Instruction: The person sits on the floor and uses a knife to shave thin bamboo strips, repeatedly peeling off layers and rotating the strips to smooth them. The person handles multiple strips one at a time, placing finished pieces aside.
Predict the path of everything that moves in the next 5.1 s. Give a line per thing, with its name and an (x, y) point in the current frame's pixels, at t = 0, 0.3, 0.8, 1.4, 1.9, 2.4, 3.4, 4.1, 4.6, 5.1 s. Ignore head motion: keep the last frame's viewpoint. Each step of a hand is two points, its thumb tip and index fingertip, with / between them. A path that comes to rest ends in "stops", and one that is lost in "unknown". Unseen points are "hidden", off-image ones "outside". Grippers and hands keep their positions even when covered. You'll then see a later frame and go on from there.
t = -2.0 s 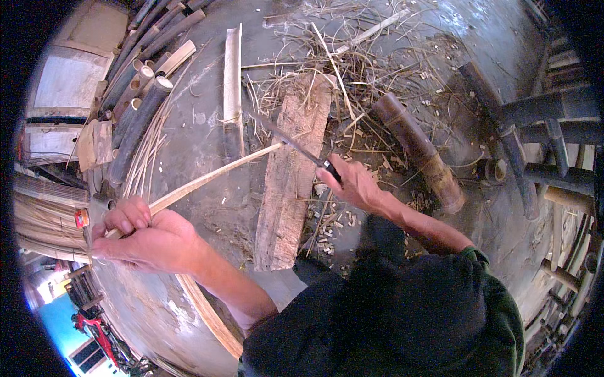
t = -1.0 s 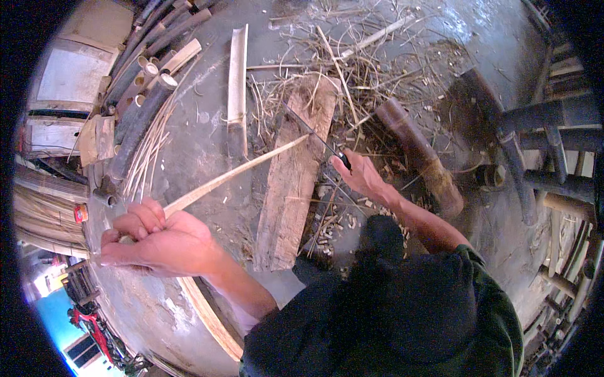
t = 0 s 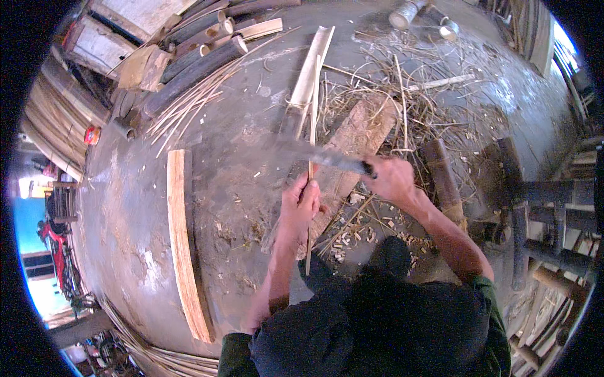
large knife with black handle: (326, 158) (316, 159) (320, 164) (407, 88) (334, 145) (313, 189) (375, 106) (318, 166) (393, 99) (369, 154)
thin pale bamboo strip: (312, 156) (313, 174) (318, 176) (327, 197) (317, 182) (316, 174) (323, 195) (319, 187) (292, 170) (258, 110)
left hand: (317, 184)/(320, 172) (315, 204)/(319, 189) (316, 206)/(318, 193) (309, 253)/(313, 233) (320, 219)/(322, 201) (317, 205)/(320, 193) (311, 238)/(315, 220) (311, 208)/(322, 195) (293, 212)/(298, 196) (292, 118)/(291, 114)
right hand: (365, 176)/(365, 163) (356, 173)/(357, 165) (362, 176)/(368, 174) (422, 120)/(428, 118) (370, 161)/(374, 156) (359, 195)/(361, 189) (394, 134)/(399, 132) (360, 182)/(364, 176) (400, 128)/(406, 131) (380, 191)/(384, 168)

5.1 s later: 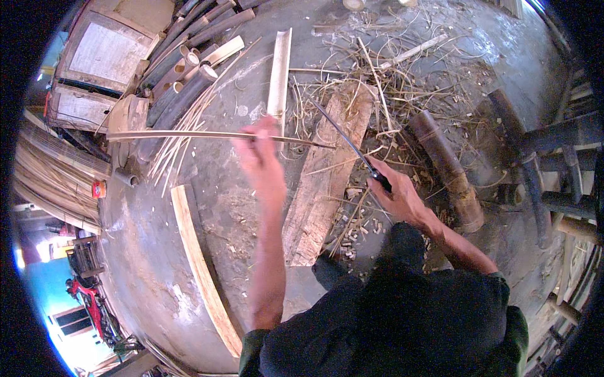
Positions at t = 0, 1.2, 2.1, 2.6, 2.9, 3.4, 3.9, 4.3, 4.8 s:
large knife with black handle: (351, 146) (346, 161) (347, 162) (361, 156) (350, 160) (344, 158) (363, 152) (372, 152) (372, 161)
thin pale bamboo strip: (226, 135) (249, 189) (241, 187) (259, 193) (254, 201) (257, 202) (242, 196) (198, 194) hidden
left hand: (260, 133)/(259, 129) (138, 246)/(178, 227) (220, 180)/(247, 186) (240, 187)/(268, 195) (232, 197)/(263, 204) (241, 190)/(267, 203) (295, 166)/(297, 162) (225, 170)/(232, 170) (287, 137)/(272, 132)
right hand: (372, 182)/(370, 156) (359, 183)/(366, 177) (364, 184)/(373, 180) (374, 181)/(380, 178) (367, 185)/(372, 180) (370, 187)/(379, 185) (381, 180)/(383, 176) (391, 184)/(396, 178) (386, 191)/(390, 183)

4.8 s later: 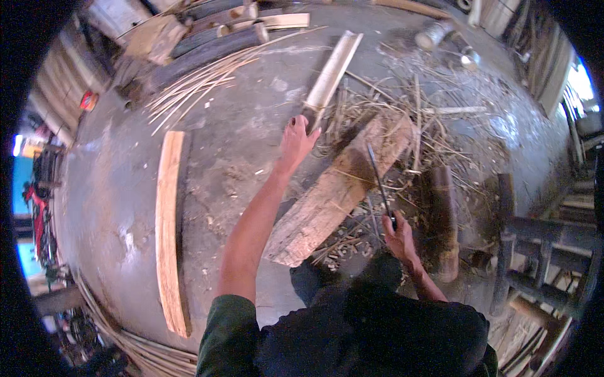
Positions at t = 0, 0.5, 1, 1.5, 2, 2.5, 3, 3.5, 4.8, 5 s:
large knife with black handle: (381, 188) (379, 188) (377, 187) (390, 144) (347, 44) (356, 91) (368, 103) outside (306, 76) (330, 59)
wide split bamboo section: (328, 80) (308, 99) (210, 105) (225, 85) (292, 101) (299, 107) (303, 108) (285, 50) (292, 65) (310, 64)
left hand: (313, 133)/(300, 122) (279, 121)/(285, 132) (206, 95)/(205, 91) (243, 100)/(238, 98) (299, 127)/(284, 135) (306, 134)/(294, 135) (311, 135)/(296, 140) (289, 104)/(272, 108) outside outside
right hand: (384, 220)/(389, 214) (385, 219)/(387, 216) (383, 217)/(386, 212) (398, 198)/(395, 177) (442, 185)/(385, 123) (439, 149)/(386, 122) (435, 176)/(381, 142) (427, 131)/(398, 77) (319, 114)/(327, 106) (339, 91)/(347, 79)

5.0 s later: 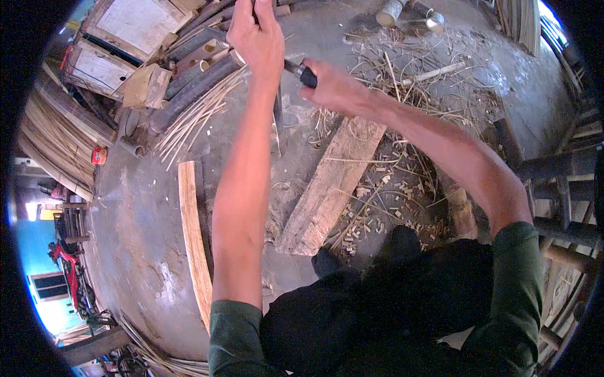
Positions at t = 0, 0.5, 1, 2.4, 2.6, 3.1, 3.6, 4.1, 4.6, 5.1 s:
large knife with black handle: (288, 66) (342, 102) (294, 67) (217, 92) (240, 126) (295, 82) (314, 137) (352, 157) (404, 132) (350, 159)
wide split bamboo section: (272, 75) (313, 62) (352, 64) stops
narrow bamboo strip: hidden (255, 99) (218, 112) (239, 111) (230, 107) (264, 76) (284, 88) (306, 80) (316, 82) (300, 145)
narrow bamboo strip: hidden hidden hidden hidden hidden hidden hidden (275, 125) (376, 42) (425, 67)
left hand: outside/(259, 7) (217, 12)/(224, 22) (198, 89)/(203, 87) (170, 69)/(155, 64) (224, 46)/(218, 45) outside (245, 40)/(246, 35) (237, 44)/(239, 62) outside (149, 162)/(195, 153)
right hand: (303, 90)/(308, 77) (351, 114)/(351, 103) (334, 107)/(323, 83) (282, 149)/(267, 111) (274, 153)/(267, 133) (330, 111)/(315, 87) (320, 169)/(322, 153) (354, 187)/(360, 176) (403, 154)/(405, 126) (367, 195)/(369, 169)

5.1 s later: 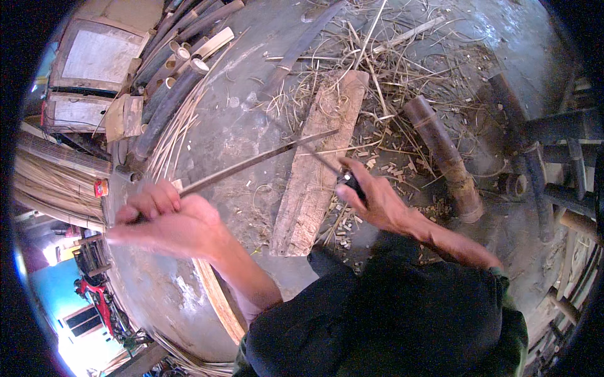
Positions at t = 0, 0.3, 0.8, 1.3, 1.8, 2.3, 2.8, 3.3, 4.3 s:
large knife with black handle: (316, 156) (260, 175) (281, 163) (335, 149) (272, 162) (317, 142) (286, 150) (346, 127) (318, 129)
narrow bamboo strip: (236, 168) (241, 177) (253, 173) (256, 170) (235, 175) (241, 173) (244, 164) (241, 154) (245, 150)
left hand: (102, 234)/(136, 211) (113, 261)/(156, 233) (115, 259)/(156, 238) (108, 259)/(157, 237) (111, 253)/(151, 225) (114, 248)/(160, 233) (112, 228)/(155, 217) (108, 223)/(144, 202) (107, 198)/(151, 189)
right hand: (341, 192)/(341, 162) (309, 214)/(312, 189) (331, 190)/(339, 176) (349, 169)/(361, 165) (327, 194)/(329, 179) (331, 178)/(338, 166) (334, 176)/(339, 163) (358, 150)/(367, 152) (337, 163)/(347, 156)

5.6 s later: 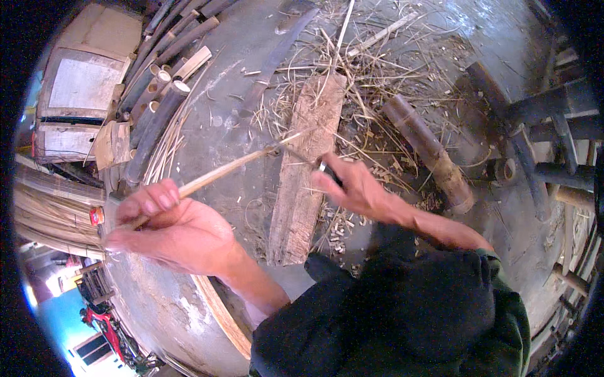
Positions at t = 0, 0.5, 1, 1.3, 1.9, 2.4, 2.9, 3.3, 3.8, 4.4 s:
large knife with black handle: (300, 157) (272, 156) (268, 162) (274, 155) (279, 147) (313, 154) (329, 142) (338, 139) (316, 145) (339, 138)
narrow bamboo strip: (212, 176) (217, 182) (217, 169) (213, 166) (212, 164) (217, 177) (213, 191) (213, 192) (219, 201) (234, 203)
left hand: (103, 246)/(143, 220) (105, 252)/(151, 236) (96, 222)/(141, 208) (99, 211)/(138, 195) (100, 221)/(137, 200) (99, 235)/(140, 219) (194, 179)/(225, 179) (203, 174)/(234, 181) (203, 184)/(236, 192) (219, 181)/(244, 190)
right hand: (317, 182)/(323, 171) (308, 190)/(315, 175) (313, 178)/(321, 167) (322, 166)/(330, 159) (321, 168)/(330, 157) (327, 172)/(334, 165) (344, 162)/(355, 161) (351, 158)/(362, 159) (339, 172)/(348, 167) (354, 161)/(367, 161)

